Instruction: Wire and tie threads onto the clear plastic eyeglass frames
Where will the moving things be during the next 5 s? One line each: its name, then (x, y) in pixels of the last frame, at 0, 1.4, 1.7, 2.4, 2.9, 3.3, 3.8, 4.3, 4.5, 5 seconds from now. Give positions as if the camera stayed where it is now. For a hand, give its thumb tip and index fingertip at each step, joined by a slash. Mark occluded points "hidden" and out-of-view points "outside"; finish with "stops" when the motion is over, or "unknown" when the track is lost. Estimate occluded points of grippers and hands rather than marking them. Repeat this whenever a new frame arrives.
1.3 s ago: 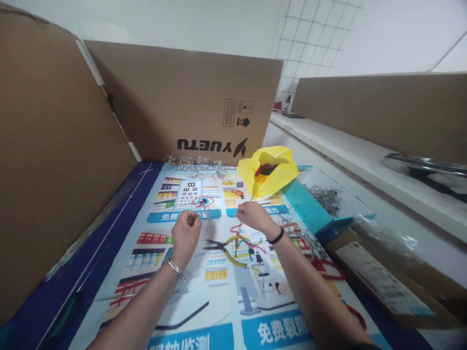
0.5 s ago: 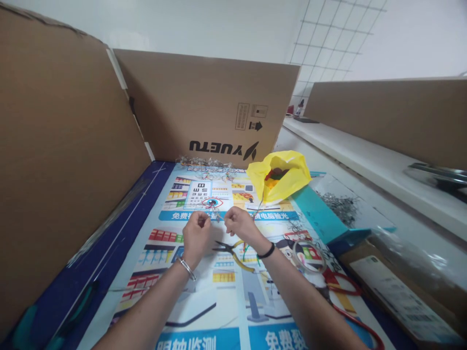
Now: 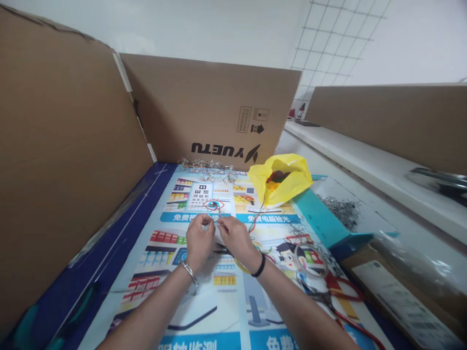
clear plastic and wire frame piece: (216, 223) (221, 224) (223, 224) (223, 224) (224, 224) (225, 226) (224, 228) (225, 228) (226, 227) (225, 223)
left hand: (211, 223)/(212, 222) (219, 226)/(219, 225) (220, 228)/(220, 227) (220, 230)/(223, 223) stops
right hand: (221, 225)/(216, 223) (225, 226)/(219, 225) (223, 227)/(219, 224) (226, 226)/(221, 230) (228, 227)/(224, 234) (228, 230)/(224, 233) (228, 227)/(223, 234) (229, 228)/(223, 230) (230, 228)/(223, 230) (231, 226)/(225, 226)

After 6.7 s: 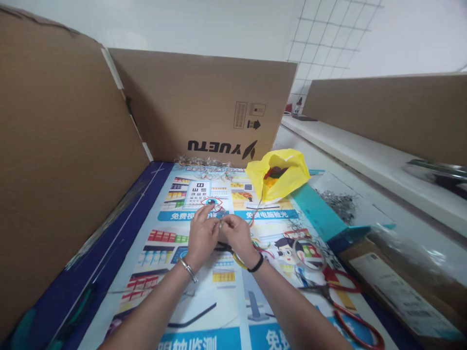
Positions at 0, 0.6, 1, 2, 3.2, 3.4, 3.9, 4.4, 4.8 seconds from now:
left hand: (216, 222)/(221, 223) (216, 226)/(219, 229) (216, 221)/(217, 226) (219, 223)/(222, 220) (218, 223)/(220, 226) (217, 222)/(219, 224) (215, 221)/(217, 223) (212, 219)/(213, 220) (210, 222)/(210, 223)

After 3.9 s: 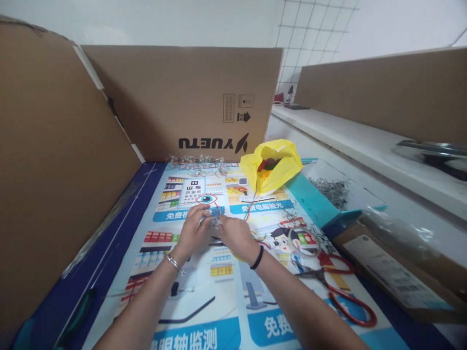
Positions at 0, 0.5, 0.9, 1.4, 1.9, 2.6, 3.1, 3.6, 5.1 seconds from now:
clear plastic and wire frame piece: (215, 222) (211, 221) (210, 222) (208, 223) stops
left hand: (209, 217)/(211, 219) (206, 215)/(207, 216) (204, 219)/(204, 220) (202, 217)/(204, 218) (202, 217)/(203, 220) (202, 216)/(202, 219) (202, 217)/(203, 218) (200, 217)/(201, 218) (196, 216)/(196, 218)
right hand: (221, 225)/(219, 225) (219, 223)/(216, 224) (217, 225)/(214, 225) (213, 225)/(209, 223) (212, 225)/(209, 222) (214, 224)/(212, 221) (212, 224)/(214, 225) stops

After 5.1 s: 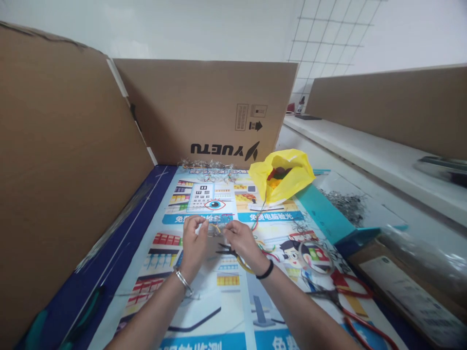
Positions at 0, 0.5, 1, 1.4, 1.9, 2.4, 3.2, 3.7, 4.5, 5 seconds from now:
left hand: (206, 222)/(206, 223) (207, 232)/(209, 233) (200, 223)/(200, 226) (213, 237)/(214, 238) (207, 231)/(208, 236) (205, 228)/(205, 234) (206, 229)/(205, 234) (206, 229)/(205, 235) (205, 228)/(202, 233) (207, 230)/(208, 236)

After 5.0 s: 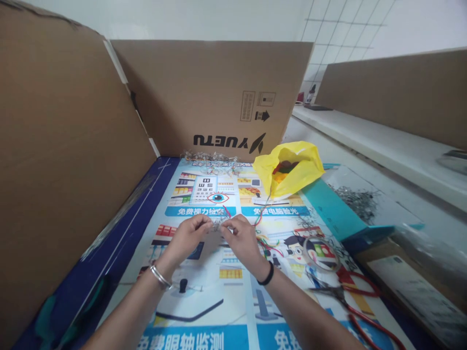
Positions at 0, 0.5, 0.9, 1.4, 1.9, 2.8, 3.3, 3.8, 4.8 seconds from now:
left hand: (210, 224)/(211, 229) (213, 235)/(218, 234) (215, 239)/(222, 236) (215, 235)/(218, 237) (212, 230)/(214, 228) (201, 226)/(207, 227) (206, 223)/(209, 225) (205, 221)/(209, 224) (204, 222)/(205, 228)

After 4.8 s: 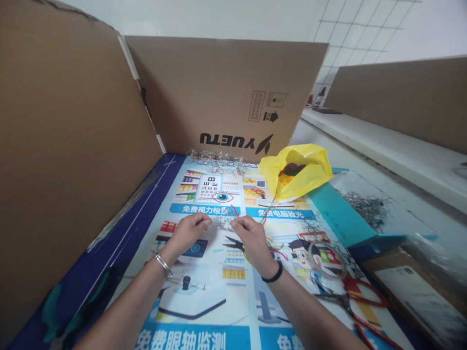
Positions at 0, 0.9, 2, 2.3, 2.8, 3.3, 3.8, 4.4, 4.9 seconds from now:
left hand: (209, 221)/(209, 227) (218, 223)/(219, 221) (210, 216)/(207, 223) (209, 214)/(205, 221) (209, 213)/(204, 221) (208, 213)/(204, 221) (207, 213)/(204, 221) (207, 213)/(204, 217) (207, 224)/(213, 221)

